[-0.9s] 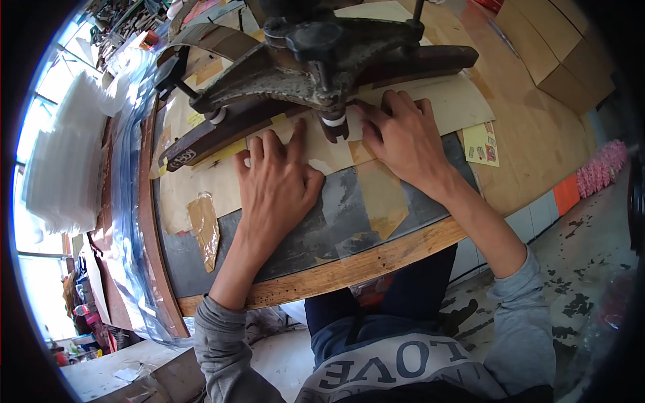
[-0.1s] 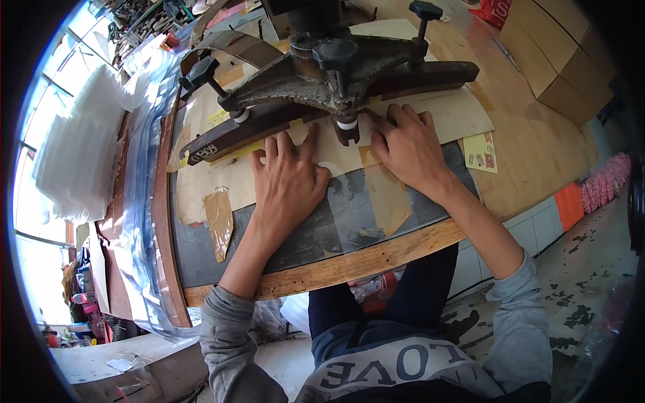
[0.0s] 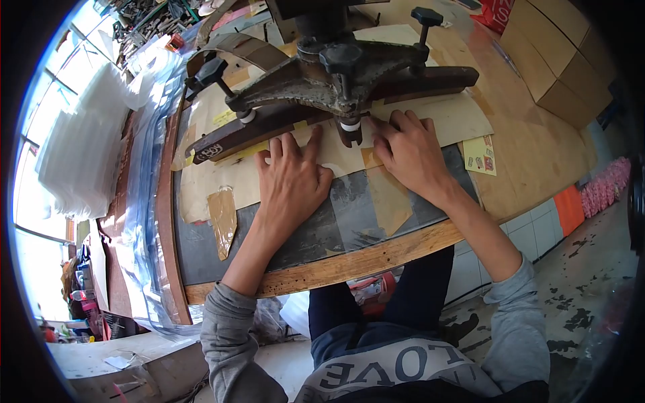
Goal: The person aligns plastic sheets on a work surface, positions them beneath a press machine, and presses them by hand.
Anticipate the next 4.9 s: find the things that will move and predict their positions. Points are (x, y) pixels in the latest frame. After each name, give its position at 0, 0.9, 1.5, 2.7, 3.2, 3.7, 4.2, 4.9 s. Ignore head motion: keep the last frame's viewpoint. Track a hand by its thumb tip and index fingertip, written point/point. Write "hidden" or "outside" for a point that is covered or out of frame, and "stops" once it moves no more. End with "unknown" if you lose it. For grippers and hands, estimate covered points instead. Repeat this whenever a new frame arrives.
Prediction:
clear plastic sheet: (359, 193) (365, 213) (366, 212) (367, 212) (365, 218) (368, 240) (383, 313) (383, 311)
left hand: (318, 168)/(316, 126) (354, 266)/(364, 238) (353, 262)/(361, 242) (353, 266)/(362, 240) (363, 272)/(363, 244) (366, 283)/(364, 264) (370, 365)/(379, 340) (352, 308)/(367, 278)
right hand: (380, 141)/(376, 120) (423, 248)/(412, 237) (412, 256)/(410, 237) (414, 256)/(412, 239) (415, 253)/(413, 237) (443, 273)/(428, 253) (404, 287)/(401, 239) (413, 318)/(403, 277)

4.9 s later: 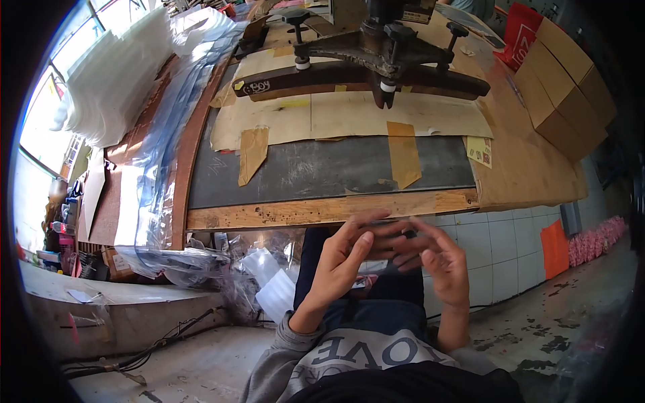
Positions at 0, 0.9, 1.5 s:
clear plastic sheet: (393, 244) (433, 105) (392, 33)
left hand: (368, 231)/(383, 210) (378, 62)/(409, 70) (322, 22)/(360, 13)
right hand: (421, 252)/(413, 219) (479, 88)/(460, 94) (467, 9)/(437, 29)

